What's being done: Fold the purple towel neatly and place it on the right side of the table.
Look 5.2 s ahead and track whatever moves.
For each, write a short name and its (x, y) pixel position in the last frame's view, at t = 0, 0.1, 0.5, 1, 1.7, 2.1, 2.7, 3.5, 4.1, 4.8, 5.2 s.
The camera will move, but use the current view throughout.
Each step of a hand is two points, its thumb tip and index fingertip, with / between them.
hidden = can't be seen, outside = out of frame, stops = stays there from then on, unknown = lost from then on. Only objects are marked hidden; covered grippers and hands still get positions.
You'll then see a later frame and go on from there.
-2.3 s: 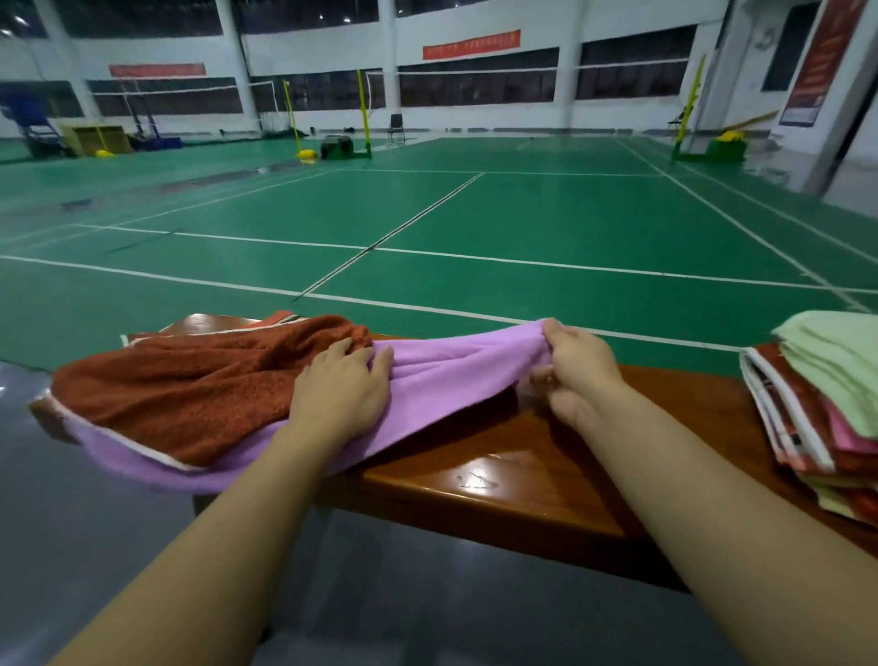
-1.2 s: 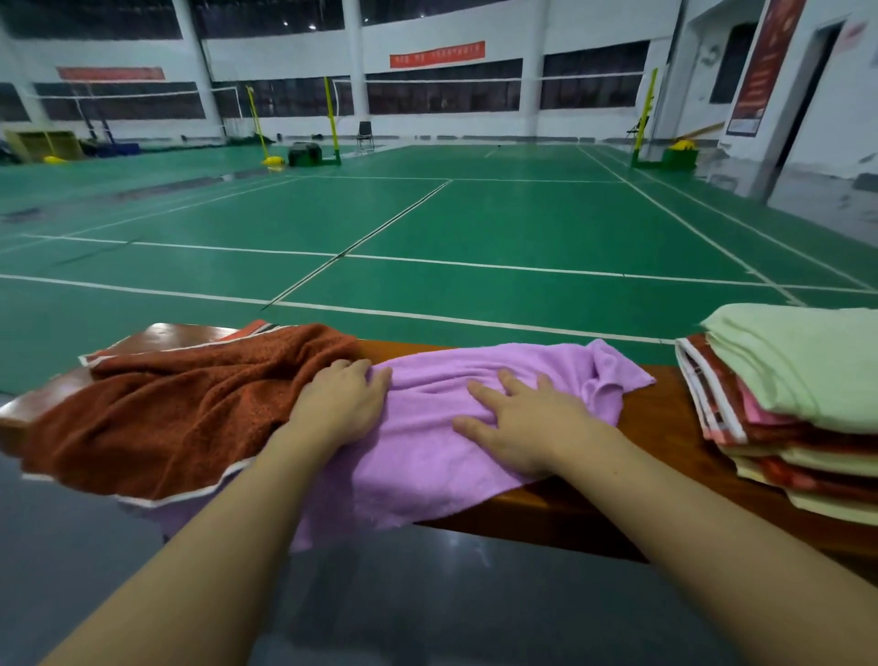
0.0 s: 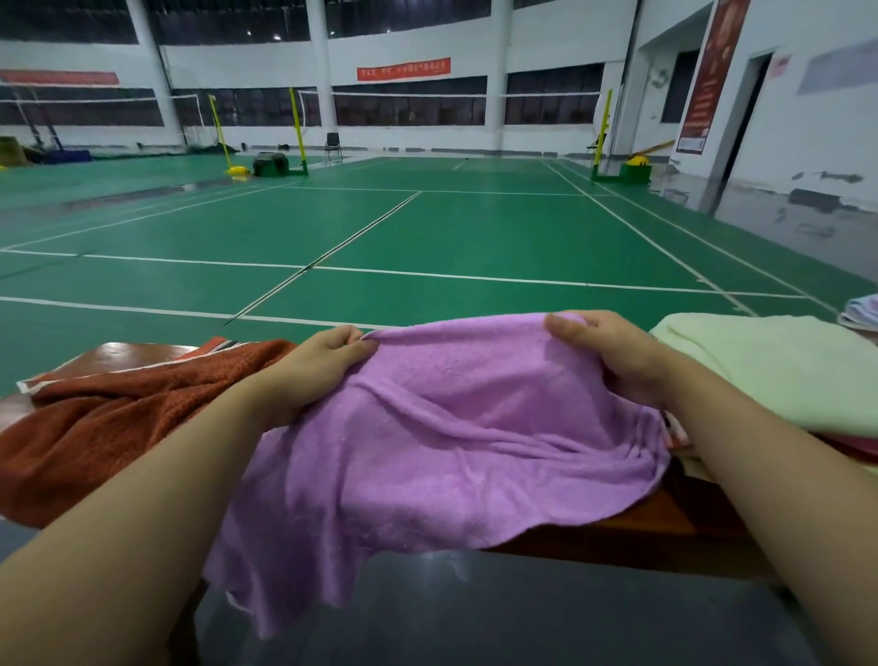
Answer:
purple towel: (439, 439) (441, 431) (448, 415) (433, 402) (404, 425) (403, 430) (416, 420) (489, 311) (540, 200) (516, 363) (559, 245)
left hand: (378, 341)/(364, 356) (394, 337)/(376, 351) (362, 312)/(381, 335) (323, 302)/(299, 321) (399, 282)/(377, 300) (363, 279)/(352, 298) (314, 299)/(291, 328) (383, 183)/(339, 230) (375, 37)/(302, 87) (347, 149)/(263, 204) (347, 40)/(253, 141)
right hand: (537, 337)/(529, 350) (549, 298)/(540, 312) (615, 244)/(621, 238) (646, 243)/(685, 271) (441, 356)/(456, 350) (497, 388)/(504, 373) (556, 300)/(595, 316) (690, 158)/(741, 199) (827, 35)/outside outside outside

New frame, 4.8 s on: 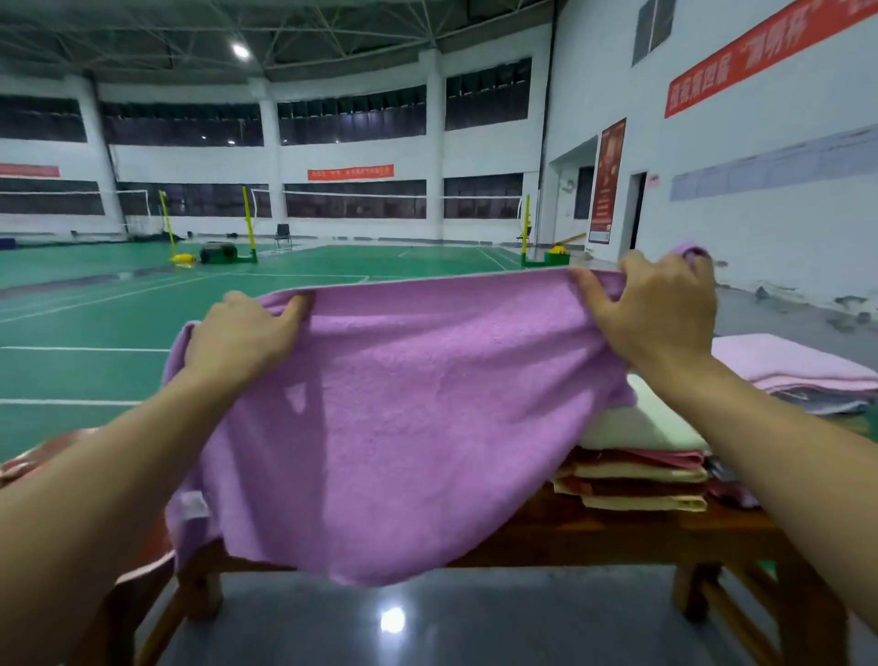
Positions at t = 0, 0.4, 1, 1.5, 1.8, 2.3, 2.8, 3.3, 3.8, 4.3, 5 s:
purple towel: (418, 412) (434, 341) (443, 345) (500, 400) (469, 461) (463, 485) (436, 504) (409, 508) (418, 509) stops
left hand: (311, 287)/(250, 316) (314, 240)/(249, 281) (297, 185)/(215, 213) (319, 259)/(245, 280) (342, 319)/(272, 337) (370, 376)/(319, 382) (377, 423)/(357, 404) (306, 410)/(298, 412) (309, 433)/(293, 428) (294, 407)/(292, 399) (243, 452)/(193, 466)
right hand: (577, 263)/(630, 288) (611, 214)/(671, 233) (702, 155)/(771, 178) (726, 244)/(792, 266) (597, 319)/(651, 329) (534, 371)/(572, 362) (442, 376)/(452, 373) (362, 441)/(364, 420) (360, 441)/(365, 420) (360, 440)/(364, 420) (358, 432)/(369, 426)

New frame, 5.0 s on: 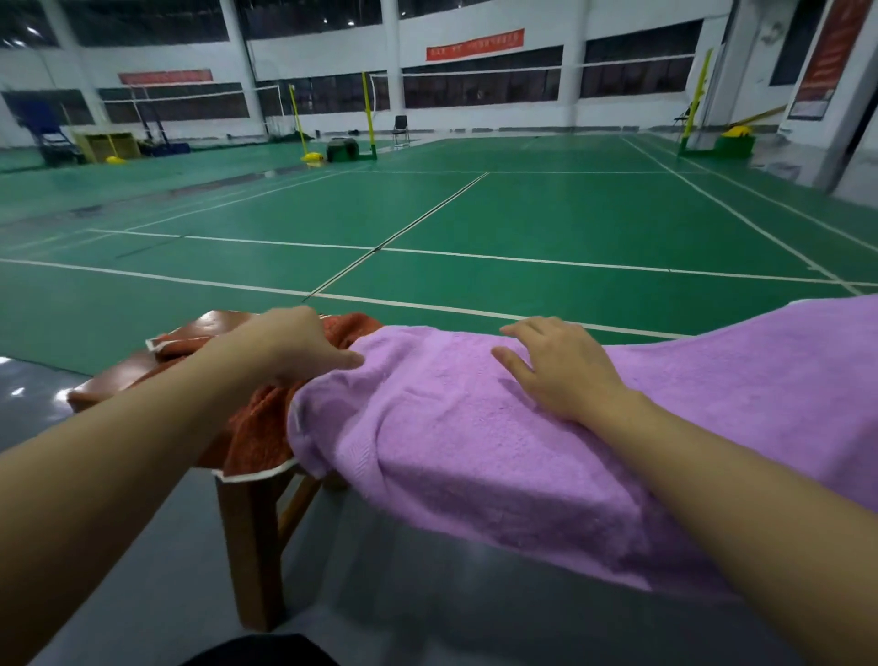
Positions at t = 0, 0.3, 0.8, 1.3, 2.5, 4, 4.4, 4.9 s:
purple towel: (576, 453) (642, 465) (641, 495) (643, 497) (623, 441) (565, 409) (445, 435) (461, 441)
left hand: (362, 356)/(309, 365) (340, 390)/(293, 412) (325, 408)/(294, 464) (290, 396)/(246, 404) outside (545, 265)/(548, 314) (347, 335)/(348, 377) (367, 346)/(340, 359)
right hand: (498, 349)/(507, 340) (571, 365)/(579, 347) (589, 408)/(594, 387) (584, 413)/(587, 382) outside (615, 212)/(626, 205) (414, 248)/(420, 275) (476, 297)/(477, 316)

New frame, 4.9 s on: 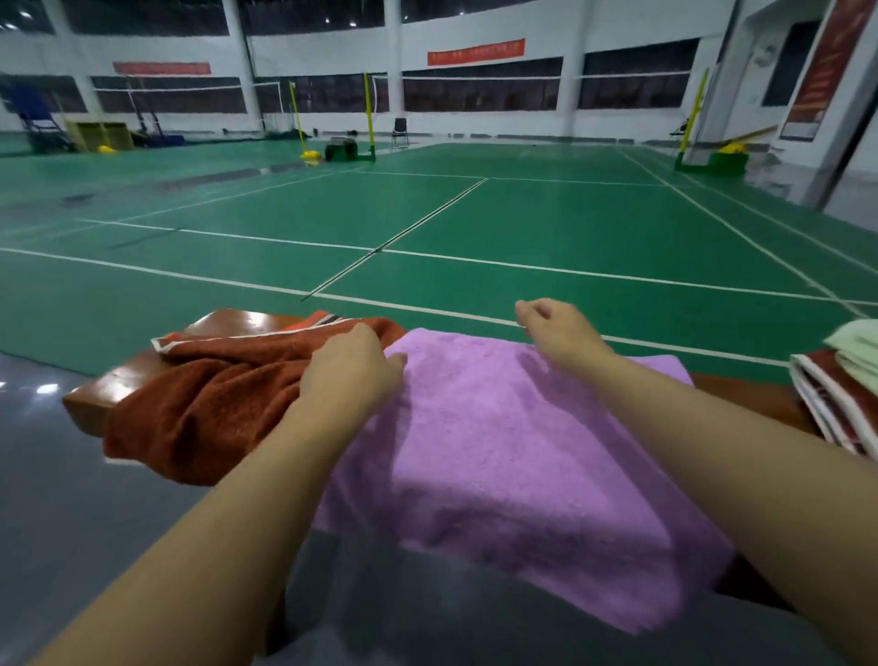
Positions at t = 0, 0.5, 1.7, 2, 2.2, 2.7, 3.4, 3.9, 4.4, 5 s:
purple towel: (501, 460) (526, 453) (632, 401) (647, 352) (642, 370) (636, 378) (600, 460) (598, 460) (642, 479) (642, 471)
left hand: (400, 354)/(370, 367) (404, 364)/(378, 389) (426, 243)/(441, 263) (445, 224)/(450, 241) (469, 253)/(465, 254) (468, 260)/(470, 274) (471, 344)/(433, 337) (606, 408)/(548, 378) (633, 385)/(618, 357) (571, 399)/(549, 415)
right hand: (515, 306)/(513, 326) (661, 417)/(736, 443) outside outside outside (842, 319)/(866, 282) (739, 404)/(765, 357) (626, 430)/(609, 402) (694, 412)/(715, 430) (686, 413)/(720, 423)

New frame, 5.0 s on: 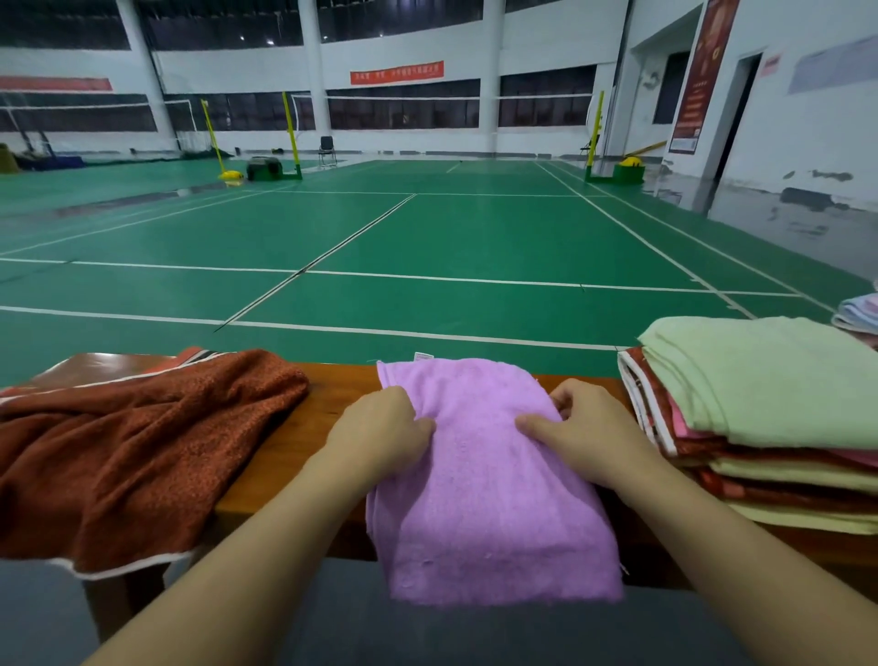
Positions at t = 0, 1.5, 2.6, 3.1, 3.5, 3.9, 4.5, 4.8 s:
purple towel: (483, 474) (497, 448) (509, 434) (502, 442) (504, 445) (502, 443) (521, 409) (703, 328)
left hand: (425, 413)/(399, 432) (442, 373)/(428, 345) (496, 405)/(482, 405) (446, 410)/(382, 420) (499, 413)/(487, 383) (451, 381)/(402, 381) (506, 358)/(483, 327) (675, 294)/(663, 257)
right hand: (517, 415)/(545, 421) (542, 406)/(576, 362) (543, 386)/(549, 401) (560, 411)/(587, 387) (515, 419)/(514, 391) (538, 396)/(566, 385) (553, 372)/(562, 361) (760, 279)/(773, 268)

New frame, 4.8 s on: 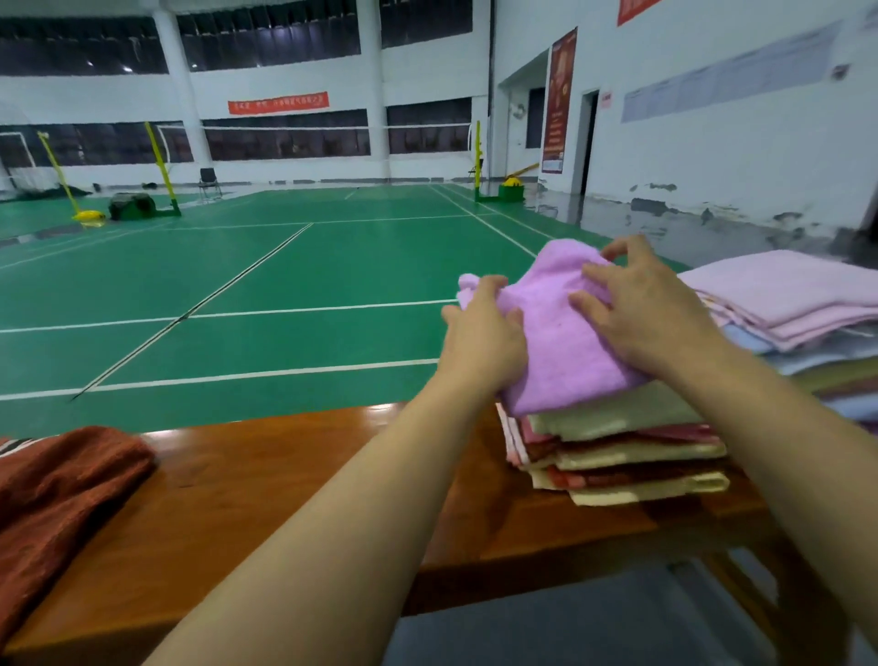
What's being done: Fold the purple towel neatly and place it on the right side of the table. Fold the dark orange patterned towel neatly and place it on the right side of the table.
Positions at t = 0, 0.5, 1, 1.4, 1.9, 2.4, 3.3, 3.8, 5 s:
purple towel: (560, 332) (601, 373) (593, 373) (621, 355) stops
dark orange patterned towel: (55, 501) (55, 501) (55, 501) (55, 501) outside outside (295, 535) (280, 517) (22, 257)
left hand: (510, 311)/(500, 278) (593, 322)/(571, 318) (560, 332)/(543, 323) (370, 349)/(354, 330) (55, 464)/(38, 442) (128, 493)/(103, 462) (339, 437)/(327, 420) (291, 376)/(264, 394) outside
right hand: (572, 291)/(585, 279) (603, 317)/(592, 327) (598, 327)/(586, 320) (390, 342)/(390, 314) (149, 462)/(156, 429) (129, 464)/(131, 438) (372, 440)/(397, 425) (370, 383)/(393, 416) (339, 121)/(428, 172)

